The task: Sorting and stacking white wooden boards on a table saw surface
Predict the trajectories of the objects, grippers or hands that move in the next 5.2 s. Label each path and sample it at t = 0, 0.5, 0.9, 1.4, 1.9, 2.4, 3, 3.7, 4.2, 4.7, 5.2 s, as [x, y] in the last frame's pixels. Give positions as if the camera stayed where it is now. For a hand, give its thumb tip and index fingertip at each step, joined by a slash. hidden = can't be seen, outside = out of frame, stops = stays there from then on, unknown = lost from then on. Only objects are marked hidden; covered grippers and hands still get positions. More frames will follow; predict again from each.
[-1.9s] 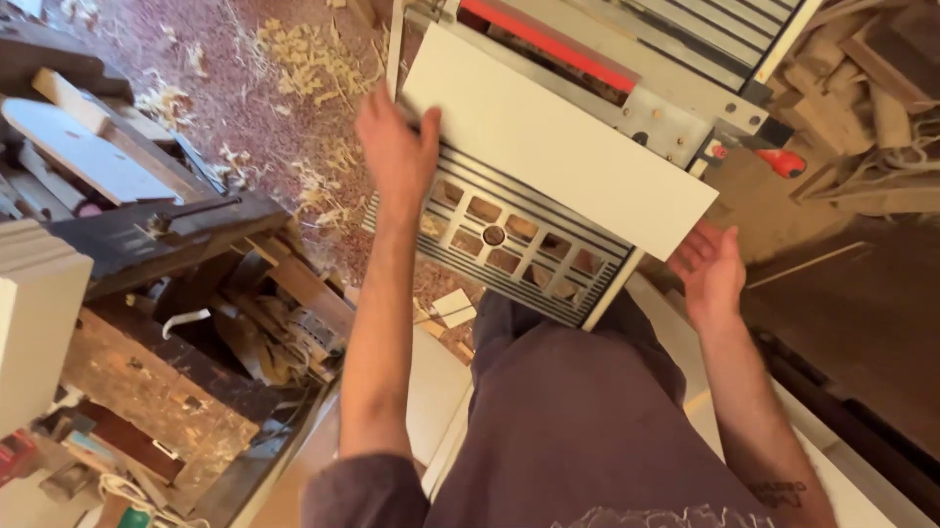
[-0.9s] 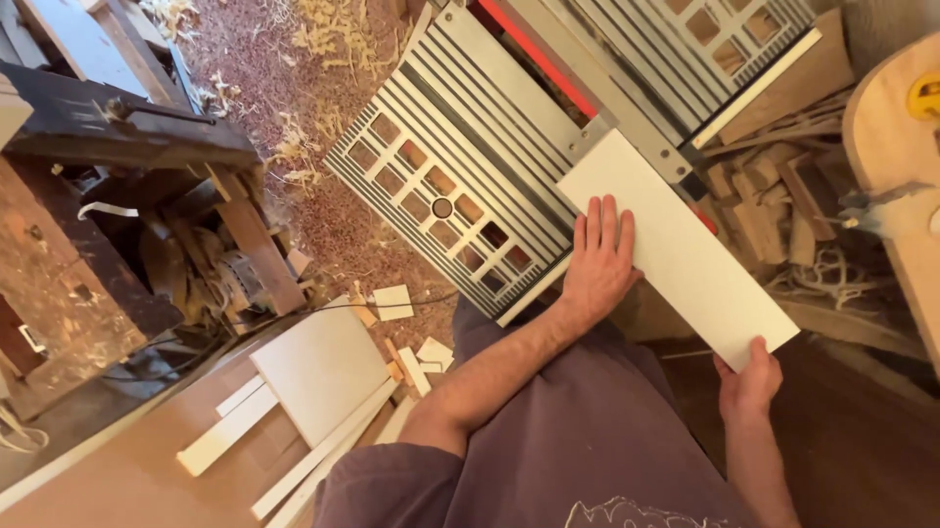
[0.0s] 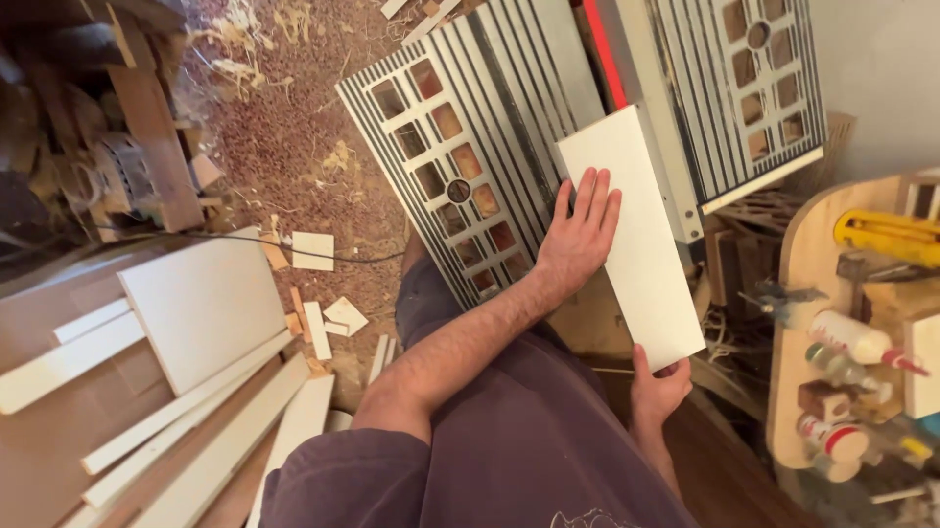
white rectangular board: [632, 235] [609, 182] [601, 135] [574, 56] outside outside outside [198, 132] outside outside outside
left hand: [611, 215]/[617, 192] [572, 144]/[581, 120] [553, 109]/[581, 59] [525, 56]/[586, 16] [531, 24]/outside outside outside [118, 300]/[129, 273] outside outside outside
right hand: [634, 347]/[679, 355] [609, 303]/[646, 295] [606, 259]/[637, 253] [600, 178]/[634, 165] [568, 98]/[607, 84] [542, 46]/[583, 33] outside [375, 384]/[367, 380] [28, 191]/[38, 191] outside outside

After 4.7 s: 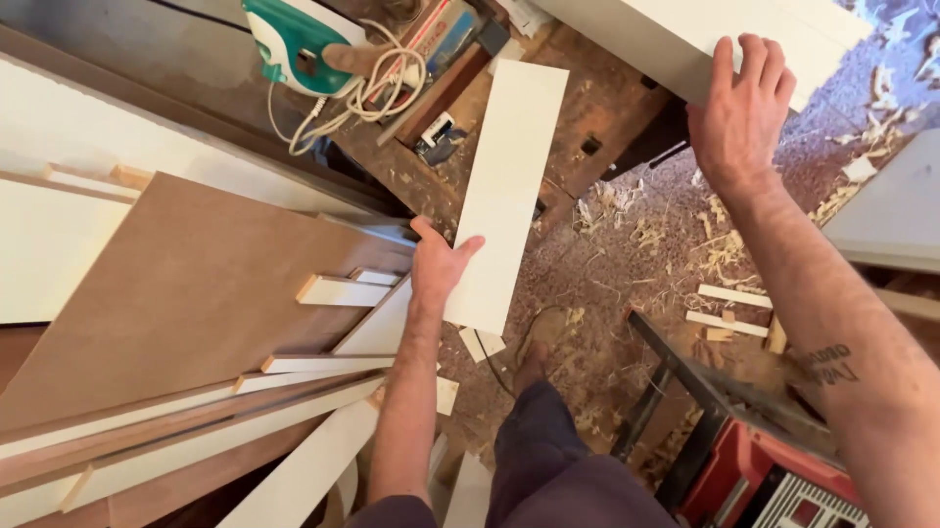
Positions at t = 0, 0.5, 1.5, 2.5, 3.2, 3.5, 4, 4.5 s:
white rectangular board: [661, 41] [651, 36] [629, 108] outside outside outside outside outside
left hand: [481, 237]/[434, 226] [462, 251]/[408, 232] [550, 266]/[508, 229] outside outside outside outside outside
right hand: [694, 102]/[725, 41] [700, 85]/[711, 52] [683, 160]/[689, 162] outside outside outside outside outside

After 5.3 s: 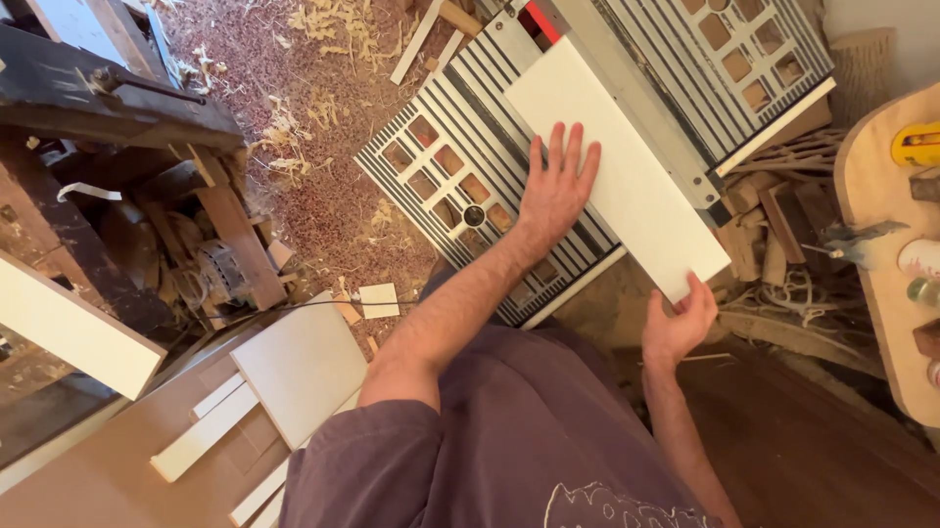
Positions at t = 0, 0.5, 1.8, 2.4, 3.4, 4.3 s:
white rectangular board: [617, 169] [563, 91] outside [145, 251] [26, 301] [22, 296]
left hand: [572, 186]/[595, 149] [495, 98]/[544, 45] outside [80, 353]/[95, 348] outside outside
right hand: [653, 292]/[691, 276] [615, 214]/[631, 193] [387, 10]/outside [334, 342]/[322, 341] outside outside

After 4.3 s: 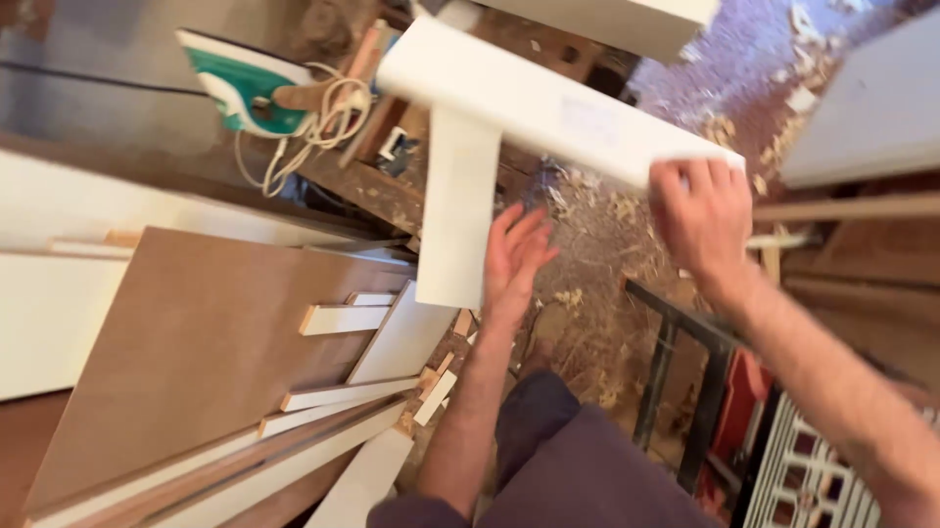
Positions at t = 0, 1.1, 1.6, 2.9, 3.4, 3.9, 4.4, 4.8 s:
white rectangular board with label: [566, 114] outside outside outside outside outside outside [816, 246]
left hand: [538, 242]/[517, 213] outside outside outside outside outside outside [863, 328]/[849, 316]
right hand: [655, 178]/[664, 175] outside outside outside outside outside outside [936, 501]/outside

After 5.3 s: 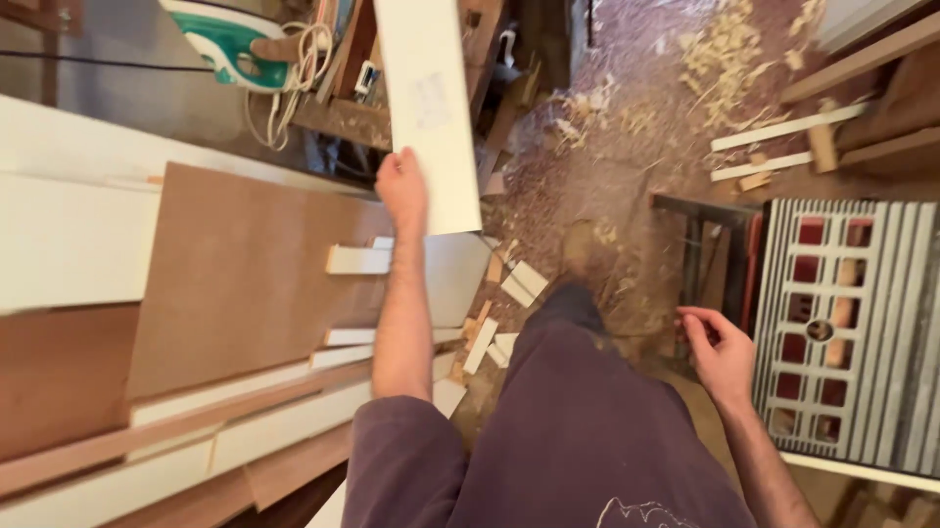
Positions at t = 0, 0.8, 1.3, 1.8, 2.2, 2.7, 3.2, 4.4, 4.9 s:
white rectangular board with label: hidden outside outside outside [809, 253] outside outside outside outside
left hand: [410, 152]/[410, 162] [370, 93]/[349, 95] outside outside [814, 368]/[808, 340] outside outside outside outside
right hand: [689, 316]/[679, 309] outside outside [551, 36]/outside [890, 441]/[880, 409] outside outside outside outside

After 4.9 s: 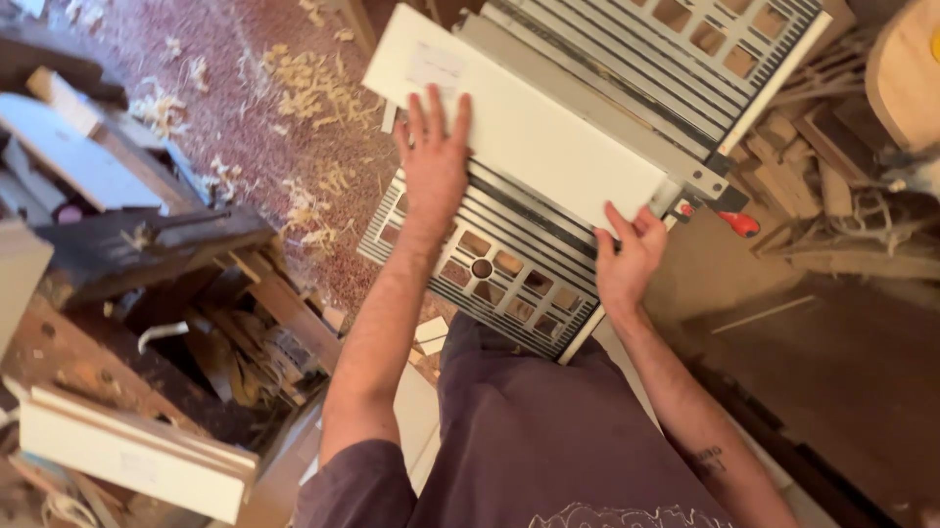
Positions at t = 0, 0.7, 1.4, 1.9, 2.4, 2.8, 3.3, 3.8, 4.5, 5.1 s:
white rectangular board with label: [511, 125] [358, 43] [273, 226] [252, 387] [158, 454] [157, 439] [151, 431] [164, 450] stops
white rectangular board with label: hidden hidden hidden hidden hidden hidden outside outside [413, 341] [722, 282]
left hand: [469, 157]/[470, 98] [409, 99]/[401, 107] [303, 271]/[306, 258] [277, 476]/[278, 460] outside outside outside outside [371, 386]/[365, 364] [673, 303]/[661, 288]
right hand: [597, 230]/[611, 206] [442, 138]/[446, 109] [660, 281]/[640, 279] [682, 264]/[674, 261] [514, 425]/[517, 431] [166, 375]/[198, 357] outside outside [594, 371]/[586, 357] [855, 347]/[826, 335]

